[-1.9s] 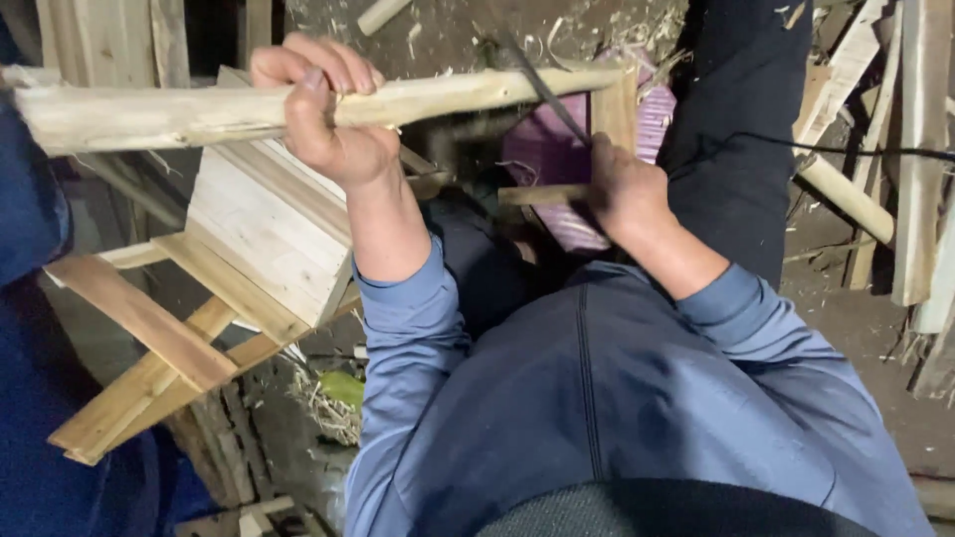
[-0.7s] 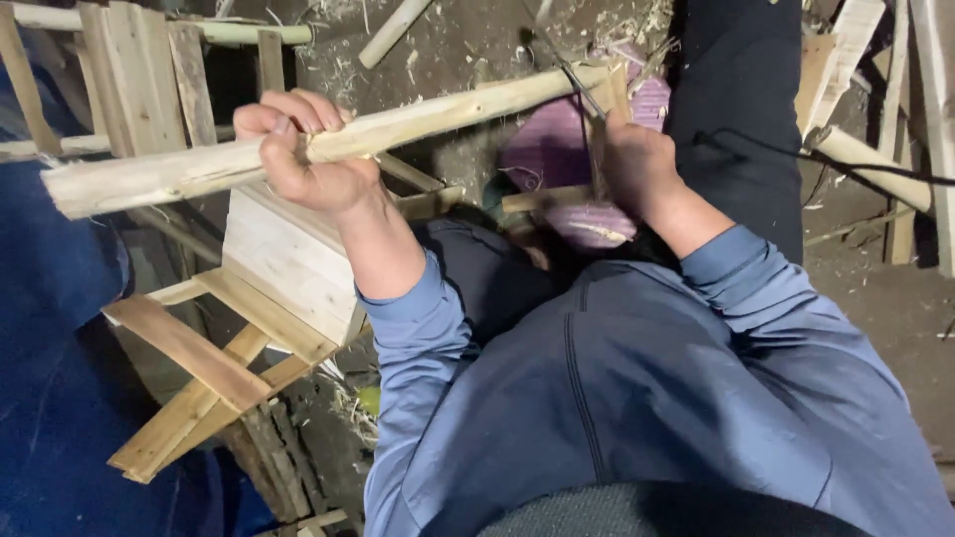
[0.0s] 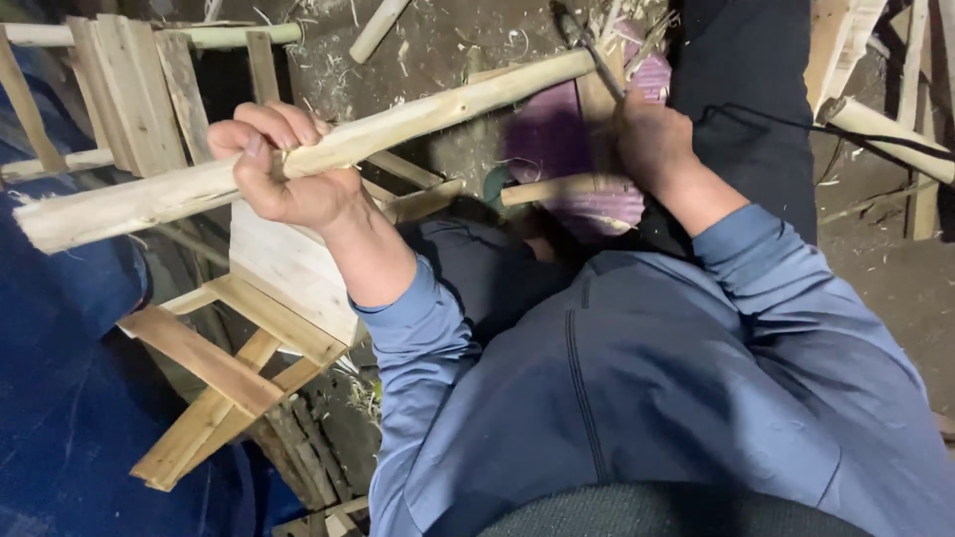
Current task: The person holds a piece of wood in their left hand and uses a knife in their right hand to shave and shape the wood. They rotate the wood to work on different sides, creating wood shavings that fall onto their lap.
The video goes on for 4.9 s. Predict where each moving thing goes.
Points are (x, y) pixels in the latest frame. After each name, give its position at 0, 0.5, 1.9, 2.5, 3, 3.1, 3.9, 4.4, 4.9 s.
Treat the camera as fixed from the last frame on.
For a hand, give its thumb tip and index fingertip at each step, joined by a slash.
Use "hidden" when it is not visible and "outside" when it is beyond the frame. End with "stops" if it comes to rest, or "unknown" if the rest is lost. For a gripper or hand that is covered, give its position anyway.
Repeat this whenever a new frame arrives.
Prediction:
long pale peeled wooden stick: (313, 155) (315, 160) (313, 181) (312, 177) (305, 180) (310, 176) (297, 186) (232, 155) (394, 58)
dark curved knife: (609, 82) (615, 76) (507, 156) (517, 130) (545, 114) (511, 143) (578, 92) (570, 96) (588, 95)
left hand: (250, 145)/(263, 150) (241, 153)/(250, 156) (240, 174)/(264, 180) (241, 173)/(260, 178) (246, 169)/(262, 183) (244, 173)/(261, 177) (249, 167)/(261, 177) (224, 113)/(233, 132) (292, 91)/(330, 29)
right hand: (639, 126)/(637, 103) (642, 120)/(641, 112) (531, 212)/(555, 184) (581, 178)/(565, 154) (582, 188)/(588, 147) (562, 181)/(571, 156) (596, 134)/(591, 129) (629, 161)/(621, 132) (628, 166)/(625, 116)

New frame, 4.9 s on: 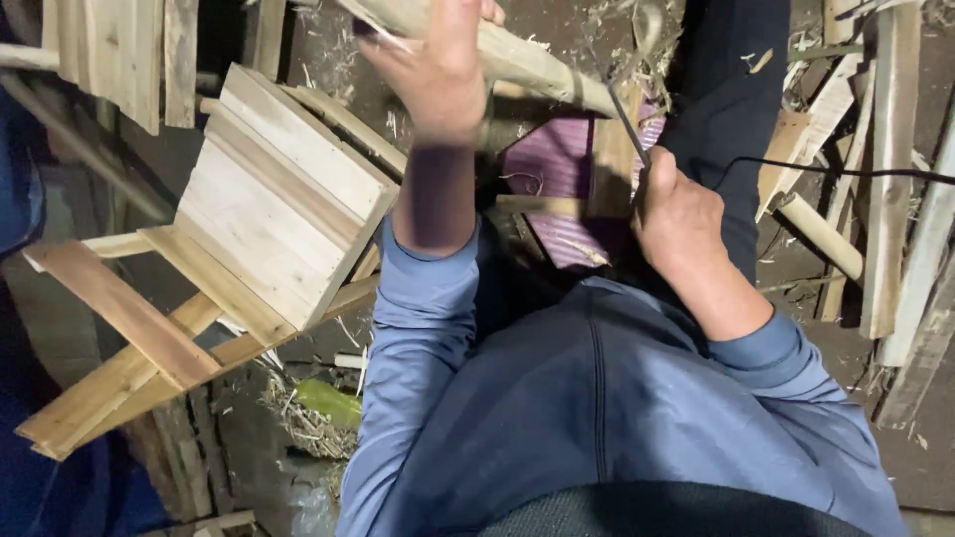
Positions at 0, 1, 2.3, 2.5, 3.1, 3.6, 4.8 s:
long pale peeled wooden stick: (470, 42) (444, 45) (408, 67) (410, 67) (429, 95) (430, 94) (404, 69)
dark curved knife: (630, 128) (643, 132) (627, 125) (639, 114) (559, 139) (617, 119) (618, 135)
left hand: (362, 40)/outside (351, 54)/outside (408, 10)/(390, 28) (393, 27)/(380, 38) (385, 51)/(383, 63) (390, 54)/(385, 67) (350, 41)/(346, 59)
right hand: (648, 200)/(658, 155) (650, 188)/(664, 168) (624, 171)/(650, 141) (645, 174)/(653, 158) (588, 208)/(597, 191) (642, 177)/(633, 162) (632, 177)/(638, 151)

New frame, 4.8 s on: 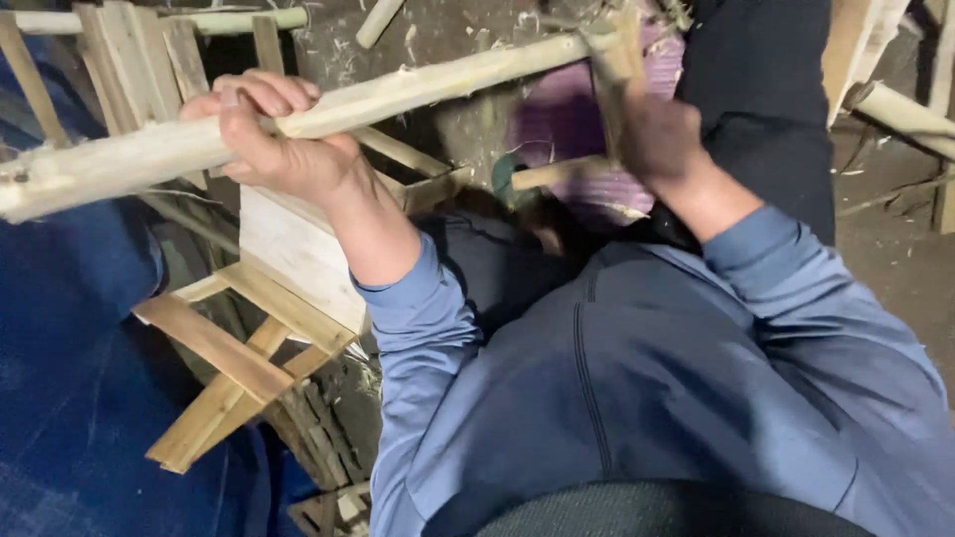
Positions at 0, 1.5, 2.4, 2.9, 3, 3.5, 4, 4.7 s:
long pale peeled wooden stick: (298, 119) (309, 142) (260, 168) (261, 171) (260, 160) (281, 156) (293, 165) (292, 153)
dark curved knife: (606, 87) (530, 102) (545, 114) (591, 94) (585, 87) (597, 80) (619, 63) (476, 127)
left hand: (234, 114)/(238, 131) (249, 125)/(255, 142) (236, 131)/(228, 152) (245, 135)/(244, 158) (248, 132)/(233, 151) (251, 133)/(247, 145) (265, 152)/(257, 152) (262, 157)/(257, 160)
right hand: (634, 128)/(633, 98) (594, 155)/(586, 148) (599, 160)/(589, 118) (631, 140)/(619, 103) (626, 140)/(616, 107) (643, 135)/(635, 98) (644, 131)/(650, 114) (554, 194)/(540, 165)

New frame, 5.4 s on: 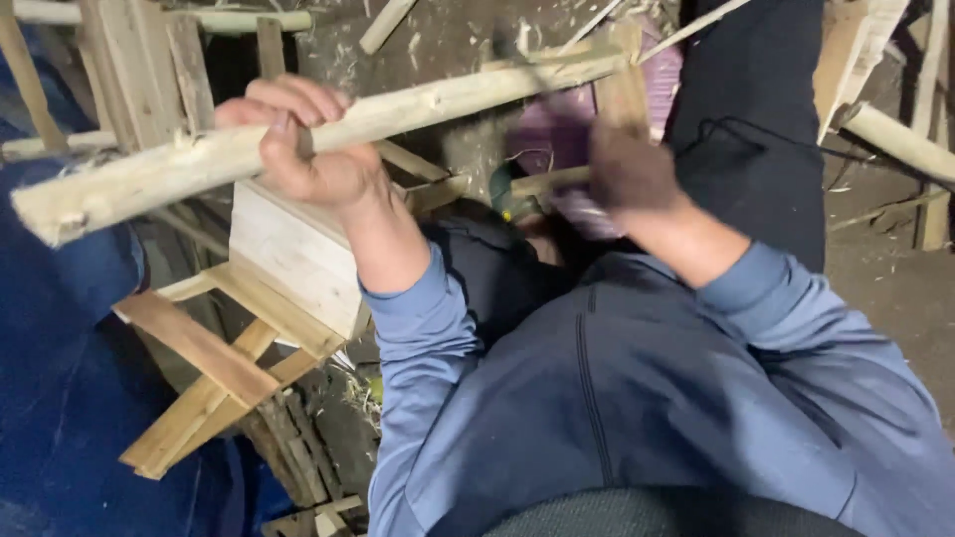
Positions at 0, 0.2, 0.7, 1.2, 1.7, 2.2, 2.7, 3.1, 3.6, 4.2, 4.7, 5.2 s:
long pale peeled wooden stick: (321, 131) (327, 124) (330, 121) (337, 124) (337, 115) (326, 136) (333, 127) (331, 126) (327, 109) (335, 98) (320, 103) (329, 91)
dark curved knife: (555, 107) (598, 88) (617, 78) (623, 70) (631, 52) (620, 59) (522, 86) (569, 59) (555, 83) (612, 43) (582, 68) (595, 46)
left hand: (279, 108)/(272, 111) (281, 112)/(281, 116) (278, 109)/(277, 112) (278, 107)/(271, 111) (273, 101)/(271, 111) (283, 136)/(283, 132) (264, 114)/(277, 124) (265, 119)/(277, 129) (262, 96)/(273, 110) (255, 86)/(274, 110) (242, 82)/(262, 105) (248, 93)/(263, 104)
right hand: (598, 157)/(608, 115) (631, 129)/(623, 105) (655, 111)/(651, 99) (662, 125)/(652, 65) (657, 100)/(662, 81) (633, 135)/(651, 92) (574, 138)/(576, 132) (616, 108)/(609, 107) (612, 127)/(598, 103) (627, 89)/(631, 82) (621, 84)/(620, 71) (633, 92)/(633, 78)

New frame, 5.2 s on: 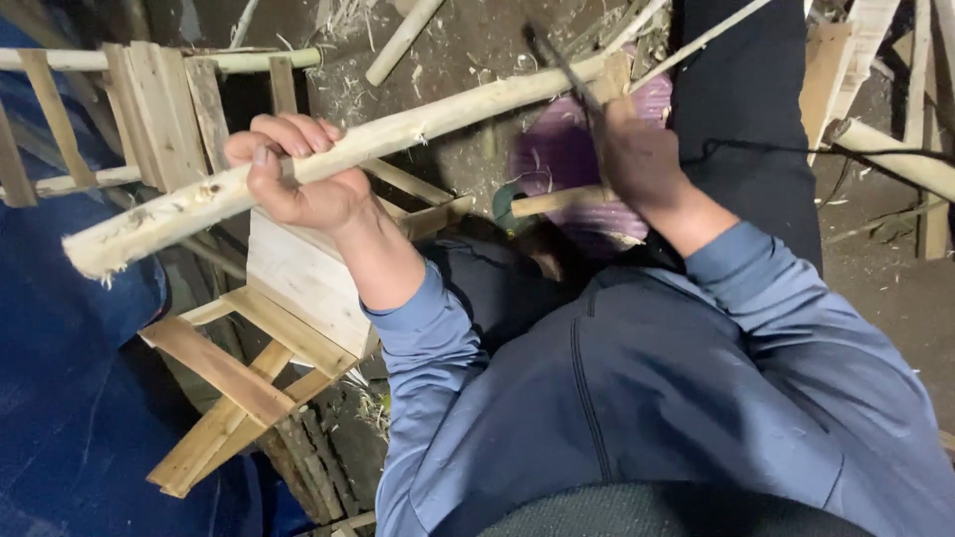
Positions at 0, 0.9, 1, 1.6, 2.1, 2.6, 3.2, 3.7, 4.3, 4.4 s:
long pale peeled wooden stick: (337, 152) (341, 176) (337, 172) (344, 167) (323, 165) (307, 181) (320, 185) (312, 190) (302, 196) (302, 189)
dark curved knife: (582, 92) (559, 108) (533, 123) (603, 89) (585, 107) (586, 105) (548, 134) (558, 123) stops
left hand: (267, 159)/(280, 166) (279, 185)/(294, 182) (275, 183)/(292, 181) (273, 181)/(290, 177) (264, 173)/(278, 172) (252, 177)/(264, 169) (256, 175)/(275, 180) (256, 178)/(273, 187) (250, 176)/(262, 182) (252, 174)/(265, 181)
right hand: (620, 132)/(619, 120) (607, 159)/(596, 152) (587, 181)/(584, 155) (611, 111)/(630, 121) (620, 141)/(627, 121) (611, 161)/(612, 118) (594, 181)/(589, 162) (589, 178)/(595, 138) (594, 166)/(588, 129) (599, 171)/(585, 115)

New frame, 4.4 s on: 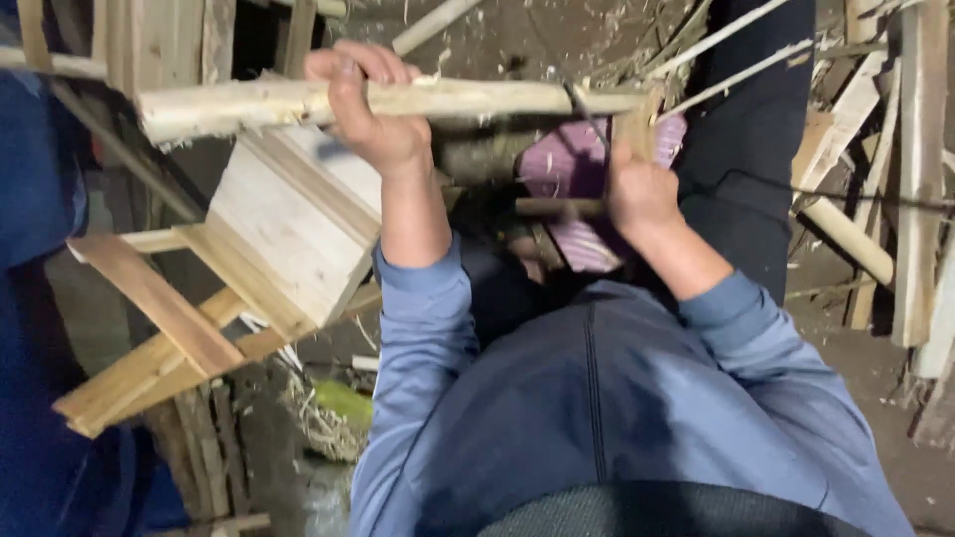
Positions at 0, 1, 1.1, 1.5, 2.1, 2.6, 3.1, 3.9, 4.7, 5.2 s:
long pale peeled wooden stick: (391, 100) (405, 105) (398, 99) (406, 111) (409, 110) (411, 100) (422, 106) (441, 98) stops
dark curved knife: (592, 125) (615, 121) (615, 122) (577, 132) (636, 123) (594, 125) (646, 115) (540, 152) (565, 147) (587, 131)
left hand: (348, 67)/(354, 80) (366, 70)/(368, 87) (368, 71)/(368, 88) (363, 74)/(365, 91) (369, 75)/(367, 88) (363, 70)/(364, 91) (371, 71)/(370, 86) (385, 60)/(385, 79) (386, 71)/(382, 87) (384, 73)/(383, 94)
right hand: (626, 180)/(625, 126) (638, 176)/(639, 142) (640, 177)/(642, 150) (621, 192)/(623, 181) (645, 179)/(658, 144) (622, 182)/(635, 173) (659, 165)/(664, 149) (594, 211)/(593, 200) (585, 214)/(597, 196) (603, 193)/(612, 181)

